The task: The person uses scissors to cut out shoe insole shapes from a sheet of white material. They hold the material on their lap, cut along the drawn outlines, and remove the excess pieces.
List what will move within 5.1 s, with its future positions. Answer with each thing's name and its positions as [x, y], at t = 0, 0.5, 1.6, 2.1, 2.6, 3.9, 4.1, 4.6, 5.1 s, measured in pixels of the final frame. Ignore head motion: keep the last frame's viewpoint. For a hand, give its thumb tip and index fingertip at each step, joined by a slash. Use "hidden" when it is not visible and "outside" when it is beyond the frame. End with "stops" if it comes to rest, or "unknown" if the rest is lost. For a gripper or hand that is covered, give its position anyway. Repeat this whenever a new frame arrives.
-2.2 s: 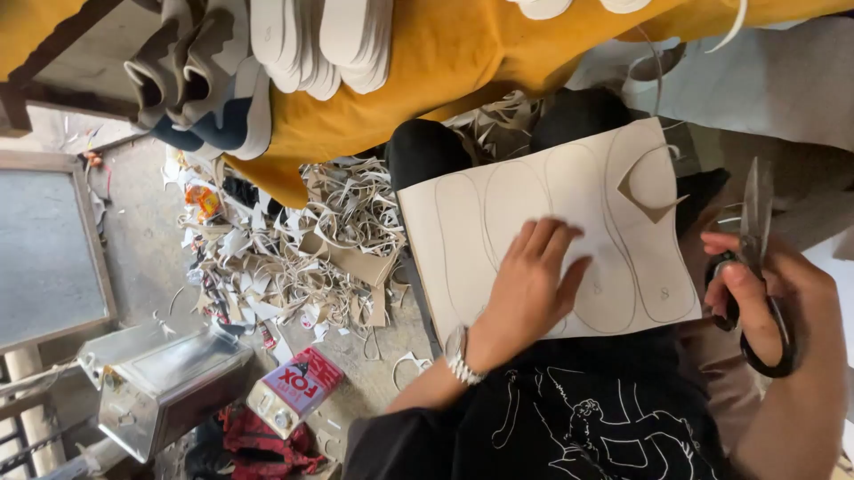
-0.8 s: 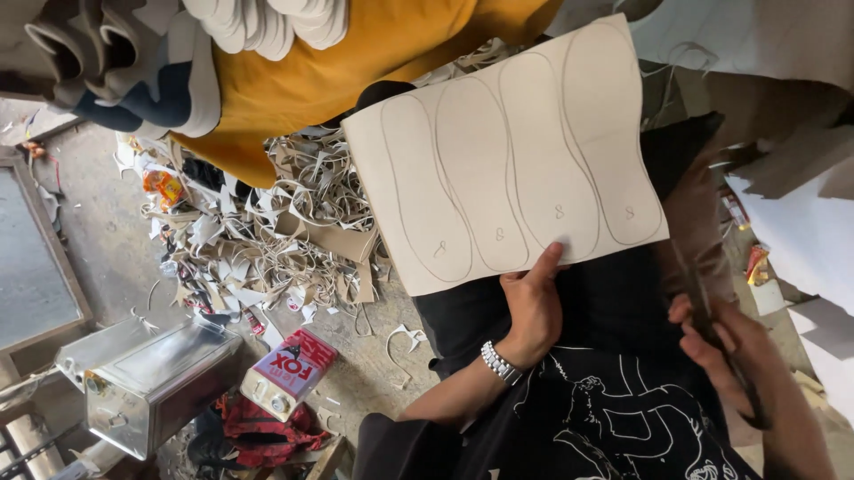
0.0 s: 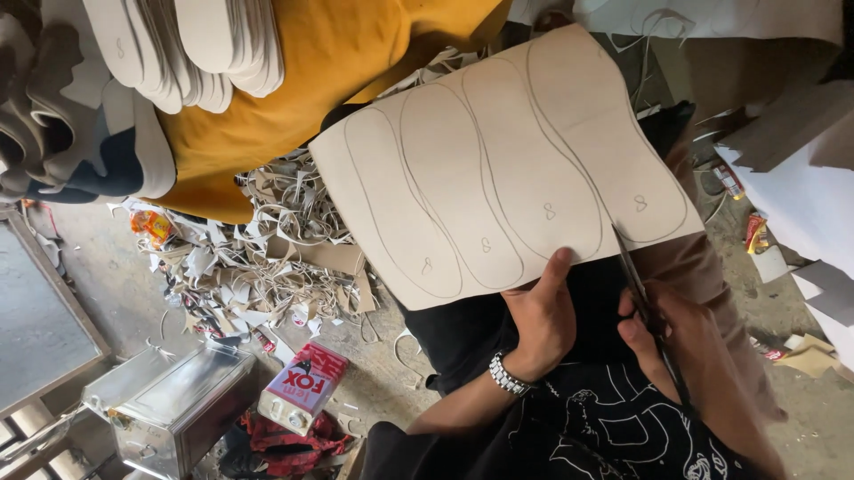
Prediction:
large black-handled scissors: [640, 296] [636, 295] [627, 294] [626, 290] [625, 269] [631, 249] [630, 246] [620, 242] [617, 240]
white sheet with insole outlines: [504, 171] [503, 169] [507, 177] [507, 176] [512, 176] [504, 182] [504, 182] [506, 182] [513, 186]
left hand: [567, 251]/[543, 229] [583, 245]/[581, 258] [587, 250]/[587, 282] [583, 249]/[578, 240] [585, 253]/[584, 234] [586, 263]/[586, 296] [584, 263]/[582, 300] [583, 272]/[579, 312] [592, 281]/[585, 318]
right hand: [617, 320]/[623, 317] [609, 321]/[623, 316] [592, 303]/[607, 293] [593, 291]/[606, 286] [591, 280]/[614, 289] [601, 264]/[628, 267] [601, 259]/[632, 263] [591, 255]/[618, 262] [580, 244]/[607, 255]

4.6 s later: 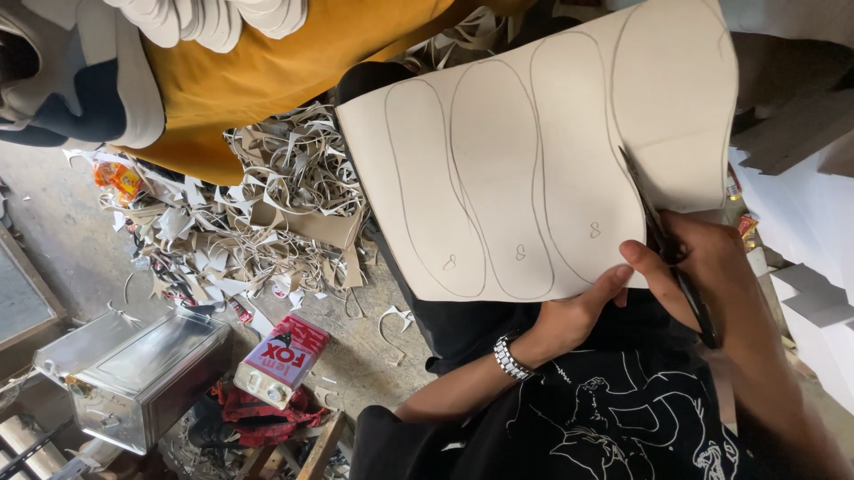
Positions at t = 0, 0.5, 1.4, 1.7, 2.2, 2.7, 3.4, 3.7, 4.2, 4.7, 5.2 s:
large black-handled scissors: [659, 236] [660, 233] [660, 223] [651, 227] [650, 227] [648, 228] [650, 210] [647, 188] [633, 180] [646, 218] [794, 234]
white sheet with insole outlines: [536, 163] [543, 167] [563, 166] [555, 184] [545, 197] [540, 203] [535, 222] [530, 222] [499, 225] stops
white insole piece marked 8: hidden hidden hidden hidden hidden hidden hidden hidden [716, 92] [714, 60] [644, 255]
left hand: [629, 265]/[616, 306] [636, 275]/[622, 313] [660, 81]/outside [648, 100]/[595, 112] [628, 128]/[603, 134] [625, 146]/[592, 147] [629, 172]/[614, 166] [628, 171]/[625, 162] [741, 38]/[680, 63] outside/[703, 16] [594, 263]/[585, 169]
right hand: [628, 247]/[653, 256] [622, 235]/[645, 249] [618, 226]/[650, 245] [608, 235]/[653, 246] [606, 245]/[642, 232] [602, 238]/[640, 244] [599, 223]/[647, 223] [596, 202]/[638, 187] [579, 200]/[634, 187] [593, 237]/[644, 234] [700, 238]/[724, 246]

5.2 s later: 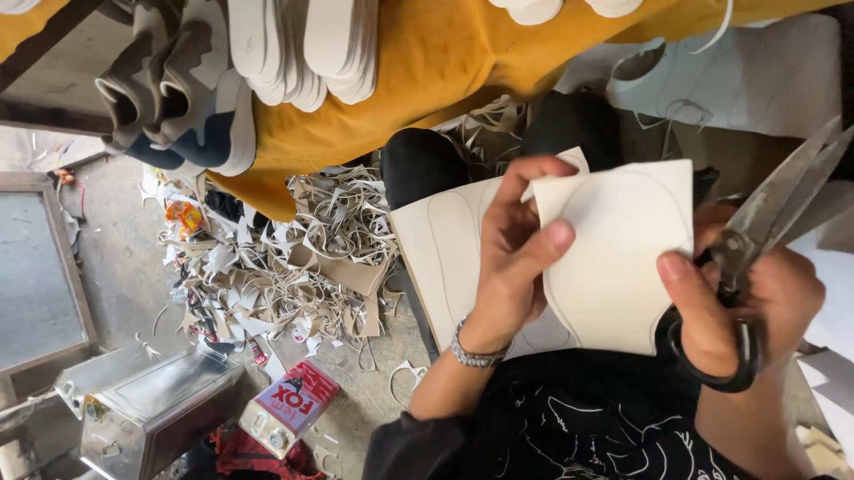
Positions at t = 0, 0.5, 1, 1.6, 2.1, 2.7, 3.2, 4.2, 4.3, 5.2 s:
large black-handled scissors: [738, 251] [609, 310] [608, 311] [615, 313] [621, 315] [624, 314] [637, 314] [629, 302] [628, 302] [602, 320]
white insole piece marked 8: [617, 253] [505, 274] [515, 282] [521, 286] [552, 297] [531, 309] [522, 323] [487, 343] [489, 345] [487, 303]
left hand: [567, 228]/[566, 179] [533, 265]/[500, 301] [540, 275]/[531, 279] [544, 282]/[536, 295] [558, 301]/[564, 285] [548, 308]/[505, 333] [540, 327]/[523, 330] [521, 334]/[449, 319] [522, 336]/[456, 327] [536, 297]/[575, 327]
right hand: [667, 254]/[689, 263] [579, 363]/[597, 315] [574, 359]/[617, 325] [568, 354]/[616, 317] [572, 353]/[615, 315] [576, 351]/[614, 317] [591, 374]/[630, 315] [588, 363]/[636, 307] [588, 356]/[645, 311] [560, 351]/[586, 312]

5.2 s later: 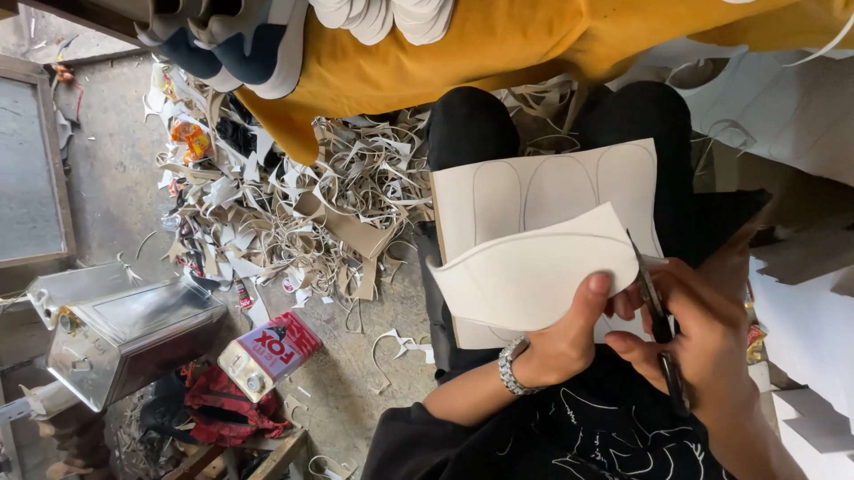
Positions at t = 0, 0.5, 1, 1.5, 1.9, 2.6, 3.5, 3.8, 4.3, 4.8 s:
large black-handled scissors: [658, 313] [664, 320] [671, 324] [676, 323] [681, 324] [680, 318] [670, 314] [669, 314] [677, 315] [667, 308]
white insole piece marked 8: [536, 276] [523, 294] [518, 292] [512, 287] [508, 270] [503, 234] [502, 239] [511, 237] [530, 232] [507, 242]
left hand: [601, 276]/[622, 316] [613, 288]/[615, 330] [621, 311]/[599, 342] [577, 301]/[589, 299] [556, 296]/[596, 309] [587, 301]/[587, 274] [568, 279]/[590, 272] [579, 286]/[586, 274] [583, 293]/[577, 279] [557, 276]/[568, 257]
right hand: [610, 336]/[635, 303] [611, 351]/[645, 312] [619, 365]/[649, 312] [620, 374]/[656, 319] [622, 374]/[655, 302] [620, 349]/[670, 317] [618, 377]/[650, 295] [611, 350]/[661, 316] [612, 344]/[666, 310] [611, 362]/[660, 310]

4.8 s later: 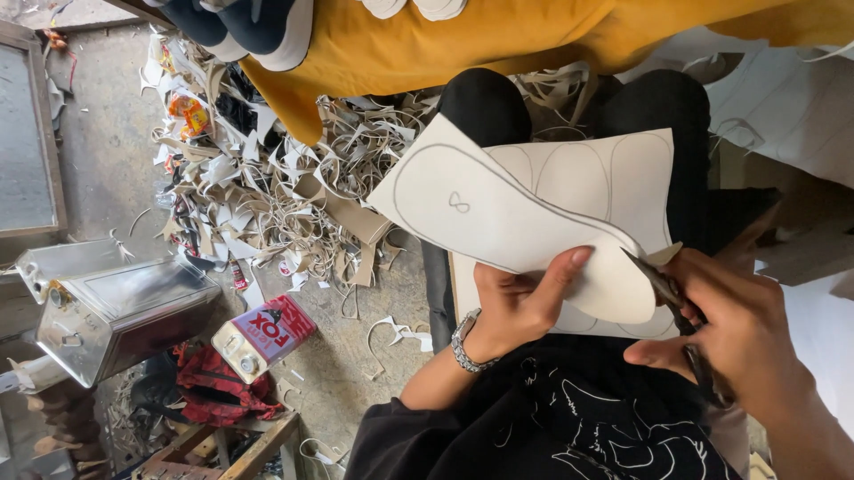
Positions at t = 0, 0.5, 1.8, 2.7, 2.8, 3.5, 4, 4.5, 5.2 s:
large black-handled scissors: [681, 301] [685, 298] [670, 309] [649, 305] [641, 309] [642, 320] [625, 311] [636, 319] [629, 324]
white insole piece marked 8: [518, 229] [535, 219] [547, 238] [545, 222] [537, 217] [509, 189] [525, 212] [506, 210] [531, 232]
left hand: [567, 266]/[580, 246] [600, 262]/[597, 270] [594, 261]/[564, 291] [581, 241]/[524, 287] [574, 237]/[517, 281] [530, 205]/[512, 181] [550, 229]/[526, 213] [523, 223]/[497, 188] [561, 253]/[537, 239]
right hand: [622, 353]/[672, 303] [620, 345]/[690, 298] [603, 345]/[657, 290] [610, 339]/[625, 277] [606, 335]/[617, 287] [603, 346]/[619, 329] [601, 337]/[600, 319] [606, 349]/[613, 336] [600, 347]/[616, 343]

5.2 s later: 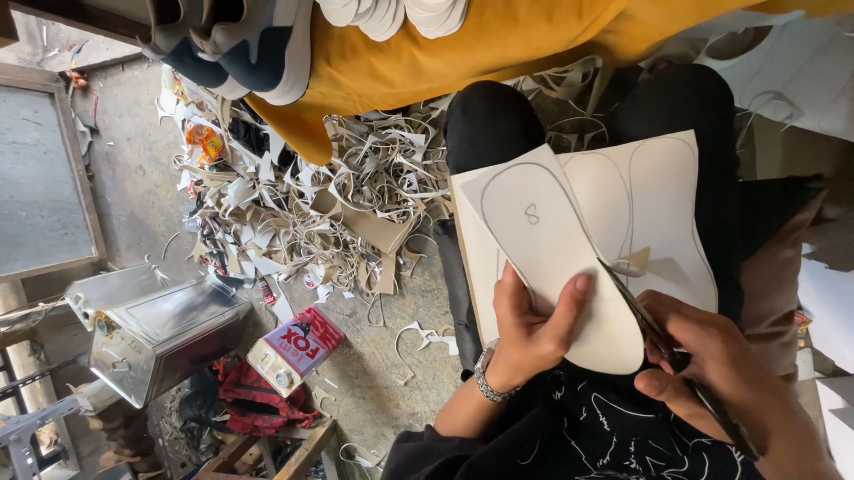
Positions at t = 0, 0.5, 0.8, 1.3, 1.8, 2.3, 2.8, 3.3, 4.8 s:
large black-handled scissors: [664, 347] [664, 345] [666, 346] [672, 338] [673, 332] [670, 327] [680, 323] [692, 331] [728, 346]
white insole piece marked 8: [552, 259] [575, 270] [577, 272] [595, 272] [594, 266] [593, 271] [606, 281] [609, 301] [596, 352]
left hand: [586, 280]/[559, 265] [603, 292]/[571, 291] [608, 296]/[565, 314] [626, 300]/[580, 324] [593, 283]/[593, 284] [605, 250]/[567, 305] [625, 274]/[592, 316] [631, 283]/[579, 330] [637, 352]/[652, 334]
right hand: [634, 375]/[652, 363] [617, 375]/[641, 347] [611, 375]/[641, 340] [617, 366]/[644, 334] [617, 355]/[669, 341] [609, 358]/[666, 331] [612, 347]/[672, 314] [616, 358]/[684, 321] [658, 388]/[738, 351]

